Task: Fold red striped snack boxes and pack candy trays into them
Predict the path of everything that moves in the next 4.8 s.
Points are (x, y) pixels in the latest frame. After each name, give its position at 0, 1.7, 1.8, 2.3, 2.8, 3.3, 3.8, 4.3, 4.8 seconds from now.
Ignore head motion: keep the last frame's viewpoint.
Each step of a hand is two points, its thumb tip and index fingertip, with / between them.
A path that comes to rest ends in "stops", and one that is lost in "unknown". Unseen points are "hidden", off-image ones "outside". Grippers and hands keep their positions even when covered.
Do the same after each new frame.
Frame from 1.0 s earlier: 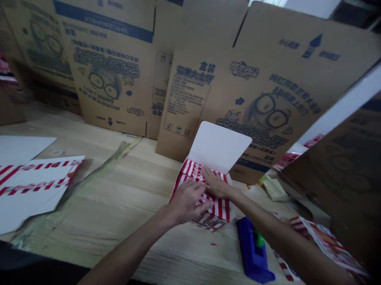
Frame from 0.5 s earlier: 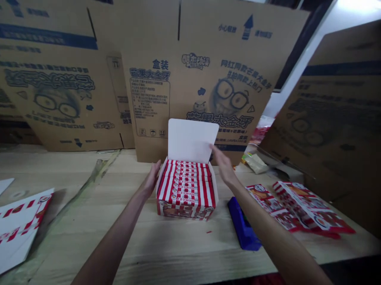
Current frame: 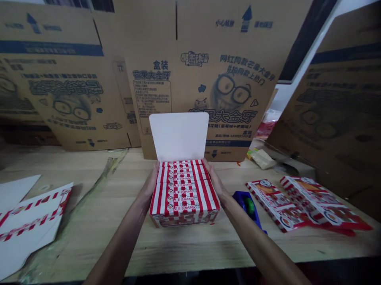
red and white striped snack box: (184, 188) (177, 203) (176, 205) (176, 205) (176, 203) (176, 202) (180, 202) (178, 202) (175, 201)
right hand: (211, 165)/(201, 158) (194, 185)/(190, 179) (193, 194)/(186, 185) (185, 241)/(180, 200) (187, 229)/(181, 201) (191, 226)/(184, 207) (198, 204)/(186, 197) (199, 227)/(188, 220) (201, 217)/(209, 203)

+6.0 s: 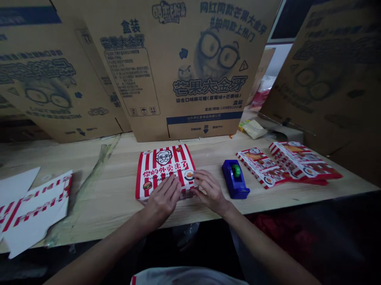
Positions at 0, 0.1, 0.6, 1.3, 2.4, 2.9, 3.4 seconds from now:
left hand: (174, 193)/(183, 185) (172, 194)/(180, 187) (178, 193)/(181, 194) (159, 190)/(163, 188) (162, 189)/(163, 187) (158, 188)/(161, 187) (162, 190)/(161, 186)
right hand: (193, 189)/(192, 183) (193, 188)/(191, 181) (192, 188)/(188, 186) (204, 188)/(200, 185) (243, 200)/(242, 203) (176, 190)/(179, 193) (166, 184)/(168, 179)

